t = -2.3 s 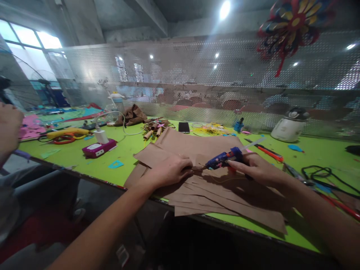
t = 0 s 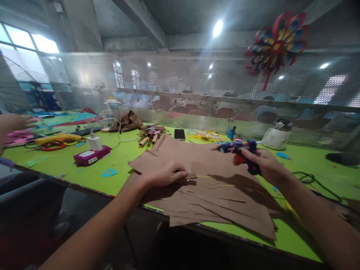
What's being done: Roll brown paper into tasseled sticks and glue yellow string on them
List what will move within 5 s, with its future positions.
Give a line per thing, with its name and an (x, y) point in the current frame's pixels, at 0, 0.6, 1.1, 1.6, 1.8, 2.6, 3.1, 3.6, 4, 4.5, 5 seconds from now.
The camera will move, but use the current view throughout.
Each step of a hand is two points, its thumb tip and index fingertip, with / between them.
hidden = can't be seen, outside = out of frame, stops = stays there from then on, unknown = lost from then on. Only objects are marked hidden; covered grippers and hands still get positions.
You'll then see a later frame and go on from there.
blue hot glue gun: (239, 149) (233, 141) (224, 147) (225, 149) (228, 152) stops
yellow string: (217, 181) (217, 181) (217, 181) (217, 181) (217, 181) (206, 183) stops
left hand: (189, 175)/(184, 184) (186, 178)/(185, 184) (186, 178)/(184, 184) (189, 179)/(189, 183) (190, 177)/(191, 181) (190, 180)/(188, 181) stops
right hand: (241, 152)/(237, 161) (237, 145)/(232, 139) (225, 152)/(224, 148) (232, 152)/(230, 149) (222, 170)/(218, 167) (211, 185)/(211, 187) (210, 187)/(211, 191) stops

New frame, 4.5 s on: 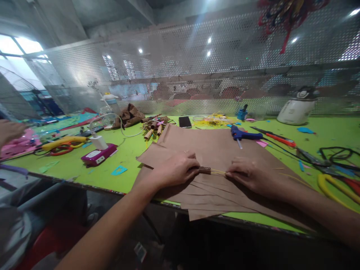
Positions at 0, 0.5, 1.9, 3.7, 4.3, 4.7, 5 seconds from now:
yellow string: (219, 173) (220, 172) (239, 164) hidden hidden hidden hidden
brown paper sheet: (227, 168) (227, 168) (227, 168) (212, 167) (213, 167) (214, 167) (223, 168)
right hand: (227, 174)/(229, 179) (227, 175)/(229, 179) (263, 135)/(262, 136) (217, 165)/(223, 173) (216, 165)/(225, 173) (231, 175)/(225, 165) (249, 177)/(255, 177)

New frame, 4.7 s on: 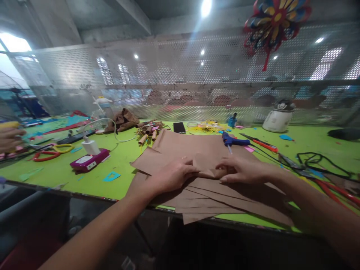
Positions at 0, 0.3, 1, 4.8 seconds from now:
brown paper sheet: (207, 172) (216, 173) (206, 172) (213, 171)
left hand: (197, 175)/(202, 177) (196, 174)/(201, 177) (196, 175)/(202, 174) (206, 171)/(205, 171)
right hand: (223, 180)/(218, 170) (239, 181)/(245, 181) unknown

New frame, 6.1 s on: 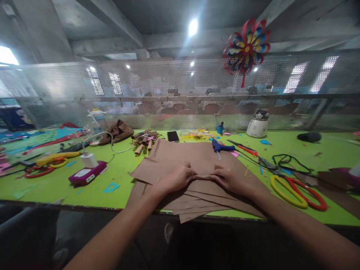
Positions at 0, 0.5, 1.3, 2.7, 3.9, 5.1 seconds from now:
right hand: (212, 178)/(211, 181) (215, 177)/(216, 180) (221, 175)/(222, 180) unknown

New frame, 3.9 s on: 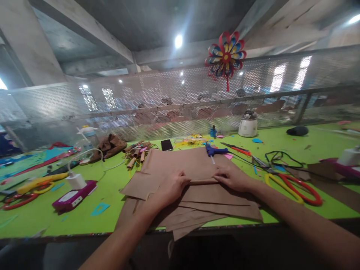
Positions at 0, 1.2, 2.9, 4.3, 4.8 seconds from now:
right hand: (215, 177)/(215, 183) (214, 178)/(206, 177) (215, 180)/(207, 185) (208, 181)/(209, 183) (218, 179)/(217, 181)

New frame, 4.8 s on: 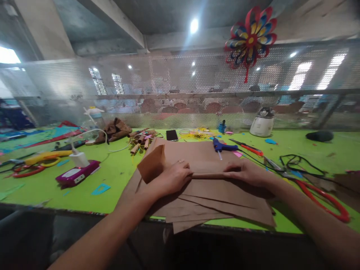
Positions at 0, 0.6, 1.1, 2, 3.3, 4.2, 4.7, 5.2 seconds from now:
left hand: (193, 176)/(190, 180) (189, 176)/(195, 168) (192, 175)/(192, 177) (193, 175)/(192, 177) (187, 173)/(188, 177) (190, 171)/(189, 174) stops
right hand: (224, 175)/(223, 176) (224, 174)/(224, 179) (224, 171)/(227, 177) (225, 173)/(225, 176) (223, 169)/(226, 174) (222, 171)/(222, 175) (222, 168)/(223, 175) (222, 166)/(224, 169)

